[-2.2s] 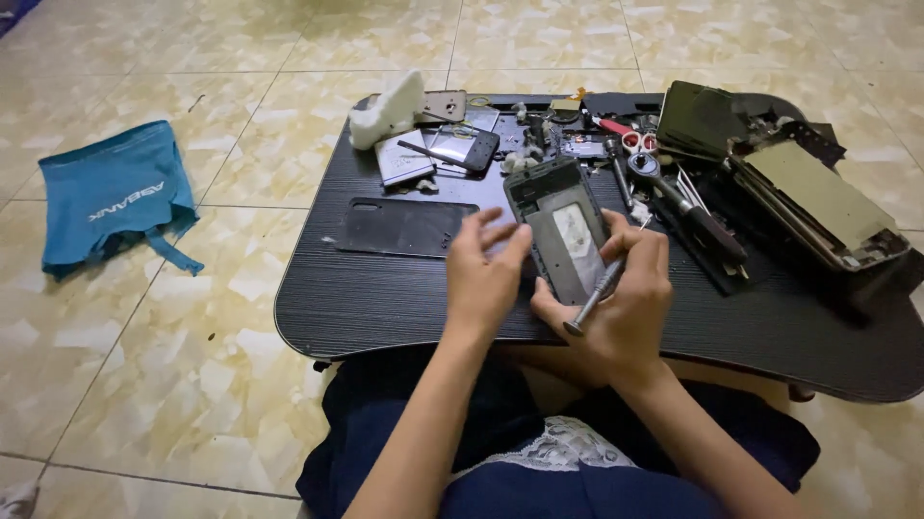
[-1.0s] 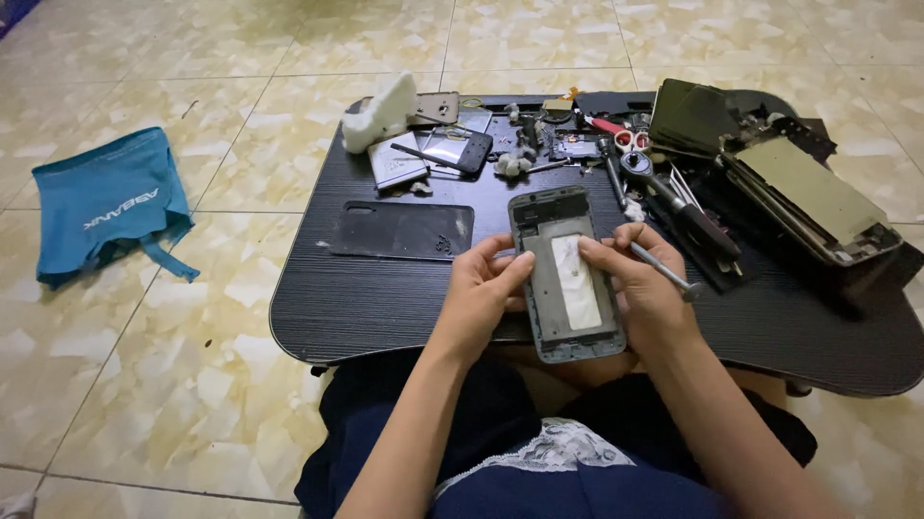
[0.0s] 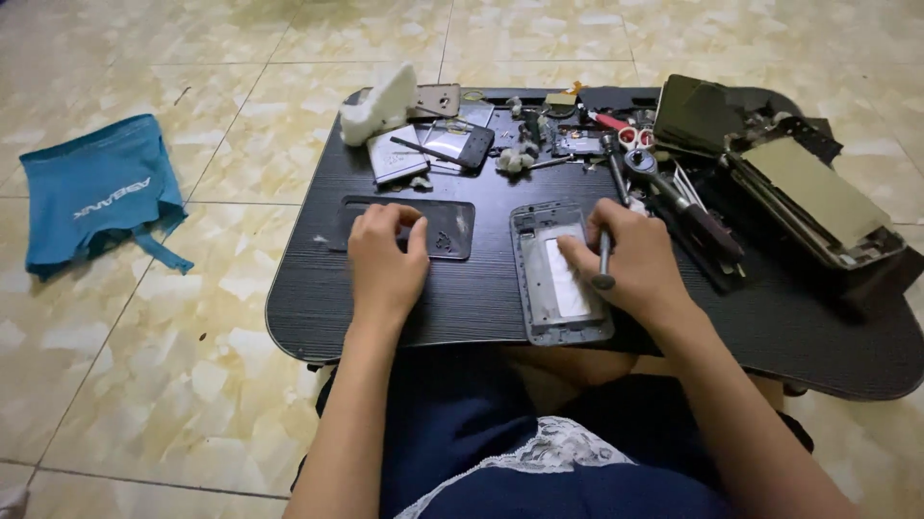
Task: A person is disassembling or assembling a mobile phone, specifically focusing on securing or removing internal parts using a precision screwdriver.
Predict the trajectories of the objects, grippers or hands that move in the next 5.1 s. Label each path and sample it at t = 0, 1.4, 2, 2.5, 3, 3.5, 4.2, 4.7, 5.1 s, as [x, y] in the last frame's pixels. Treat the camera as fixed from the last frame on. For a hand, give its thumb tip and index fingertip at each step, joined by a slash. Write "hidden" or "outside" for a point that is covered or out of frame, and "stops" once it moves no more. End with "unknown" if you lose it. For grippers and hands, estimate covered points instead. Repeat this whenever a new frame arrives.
silver precision screwdriver: [603, 251] [610, 265] [621, 258] [639, 250] [650, 246] [652, 247] [642, 253] stops
left hand: [423, 226]/[420, 221] [425, 219]/[423, 220] [499, 215]/[488, 199] [520, 201]/[499, 196] [524, 217]/[508, 223] [532, 220]/[520, 226] stops
right hand: [564, 245]/[593, 247] [568, 245]/[589, 256] [584, 238]/[589, 239] [609, 223]/[600, 207] [622, 211]/[568, 199] [598, 219]/[576, 209] [579, 228]/[561, 226] [578, 230]/[560, 229] [587, 228]/[566, 227]

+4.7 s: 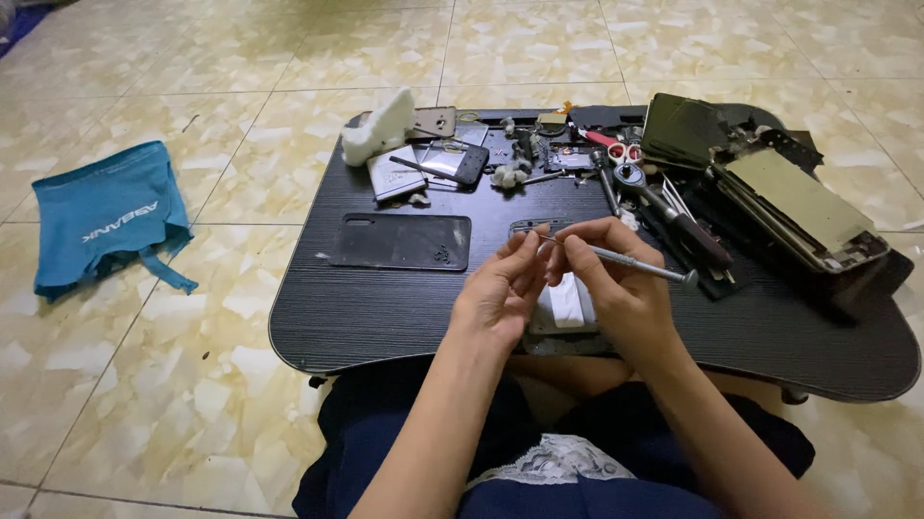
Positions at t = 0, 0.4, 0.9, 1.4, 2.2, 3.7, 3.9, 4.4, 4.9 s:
silver precision screwdriver: [628, 261] [632, 262] [648, 247] [602, 217] [570, 231] [529, 228] [528, 215] [533, 217] [530, 222]
left hand: [530, 234]/[519, 238] [532, 234]/[520, 235] [494, 229]/[481, 228] [492, 255]/[486, 248] [493, 255]/[487, 248] [544, 232]/[515, 213] [546, 220]/[520, 205] [540, 215]/[541, 210] [550, 230]/[536, 211]
right hand: [570, 239]/[553, 238] [577, 237]/[558, 236] [600, 223]/[591, 225] [554, 210]/[552, 223] [533, 232]/[542, 264] [513, 260]/[531, 276] [524, 258]/[543, 270] [523, 252]/[524, 249] [525, 257]/[532, 253]

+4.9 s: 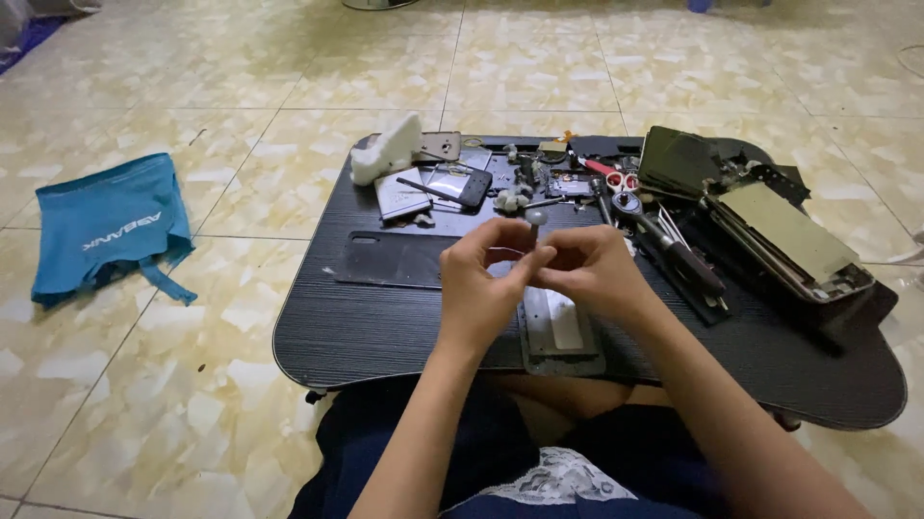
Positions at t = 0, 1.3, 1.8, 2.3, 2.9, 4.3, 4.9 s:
silver precision screwdriver: [531, 242] [524, 240] [537, 247] [530, 243] [549, 249] [534, 249] [530, 244]
left hand: [551, 250]/[538, 232] [534, 247]/[535, 234] [546, 256]/[542, 243] [542, 248]/[544, 237] [558, 257]/[559, 242] [542, 256]/[549, 240] [540, 252]/[538, 241]
right hand: [526, 276]/[533, 271] [513, 281]/[512, 274] [512, 282]/[522, 272] [513, 283]/[518, 277] [519, 270]/[521, 281] [513, 286]/[514, 273] [512, 276]/[519, 283]

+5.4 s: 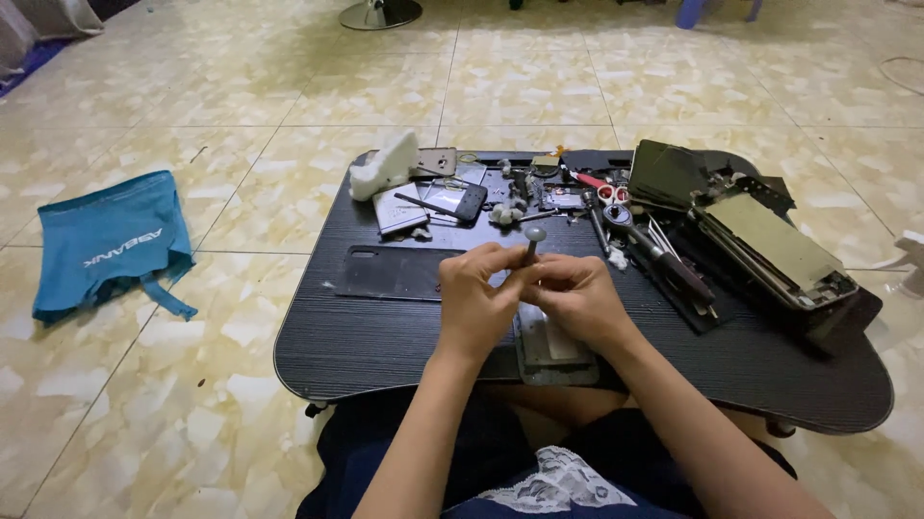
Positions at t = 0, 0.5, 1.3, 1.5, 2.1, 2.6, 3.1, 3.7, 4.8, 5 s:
silver precision screwdriver: [528, 257] [536, 247] [637, 249] [634, 251] [632, 251] [630, 251] [631, 251] [633, 250] [610, 255] [610, 258]
left hand: [535, 262]/[536, 254] [506, 240]/[501, 214] [425, 275]/[424, 274] [436, 273]/[433, 271] [442, 273]/[441, 270] [442, 265]/[436, 263] [437, 273]/[440, 269] [439, 230]/[440, 230] [525, 270]/[506, 255] [530, 274]/[511, 258]
right hand: [510, 291]/[515, 293] [523, 275]/[523, 283] [615, 239]/[607, 246] [612, 239]/[605, 248] [611, 240]/[604, 249] [610, 240]/[601, 249] [611, 241]/[602, 249] [612, 239]/[605, 247] [584, 250]/[574, 246] [581, 253]/[570, 251]

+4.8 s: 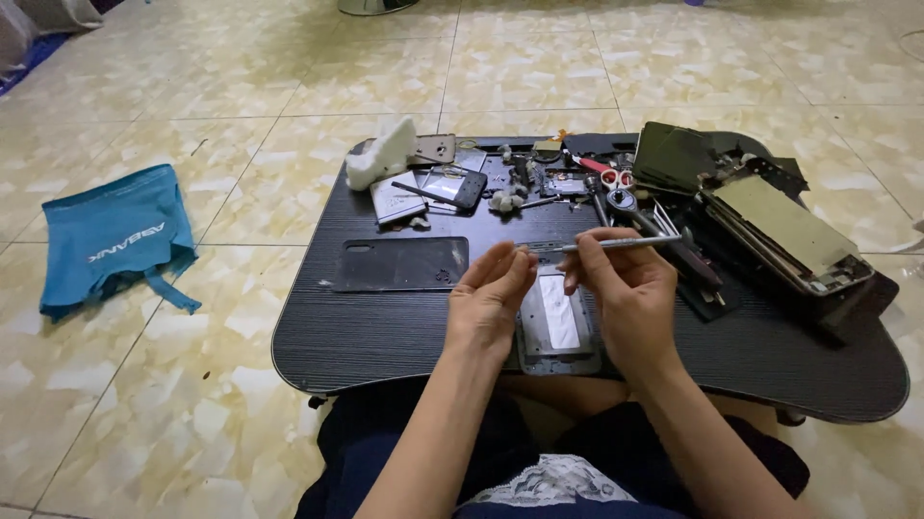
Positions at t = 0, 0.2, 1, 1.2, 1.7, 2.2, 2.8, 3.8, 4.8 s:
silver precision screwdriver: [614, 244] [613, 247] [613, 248] [613, 249] [616, 250] [616, 251] [617, 251] [653, 245] [637, 251]
left hand: [526, 261]/[507, 245] [532, 264]/[512, 248] [531, 267]/[515, 250] [533, 268]/[514, 251] [536, 269]/[518, 250] [536, 269]/[517, 250] [539, 272]/[519, 252] [536, 268]/[528, 259] [529, 269]/[523, 259]
right hand: [587, 239]/[576, 236] [583, 243]/[571, 241] [586, 243]/[575, 243] [584, 244]/[574, 244] [587, 244]/[576, 242] [584, 245]/[573, 244] [585, 248]/[576, 246] [622, 241]/[615, 257] [605, 253]/[606, 262]

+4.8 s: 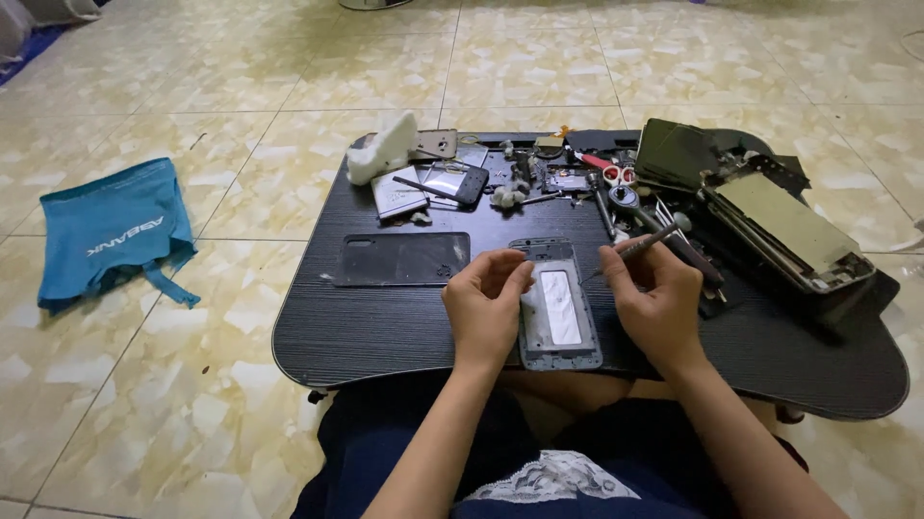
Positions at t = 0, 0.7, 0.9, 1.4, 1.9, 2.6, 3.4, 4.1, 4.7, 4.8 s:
silver precision screwdriver: [638, 248] [605, 243] [591, 233] [600, 224] [611, 223] [603, 227] [594, 230] [600, 228] [595, 228] [592, 225]
left hand: [530, 266]/[524, 256] [533, 267]/[525, 258] [578, 248]/[558, 232] [616, 237]/[609, 213] [610, 234]/[612, 214] [615, 240]/[612, 223] [612, 238]/[602, 219] [610, 239]/[603, 228] [605, 231]/[604, 224] [601, 230]/[599, 225]
right hand: [606, 250]/[607, 260] [575, 258]/[589, 268] [576, 261]/[587, 268] [585, 265]/[585, 262] [590, 270]/[586, 267] [581, 259]/[585, 260] [571, 265]/[576, 260] [589, 259]/[589, 249] [588, 264]/[588, 265] [585, 265]/[588, 263]

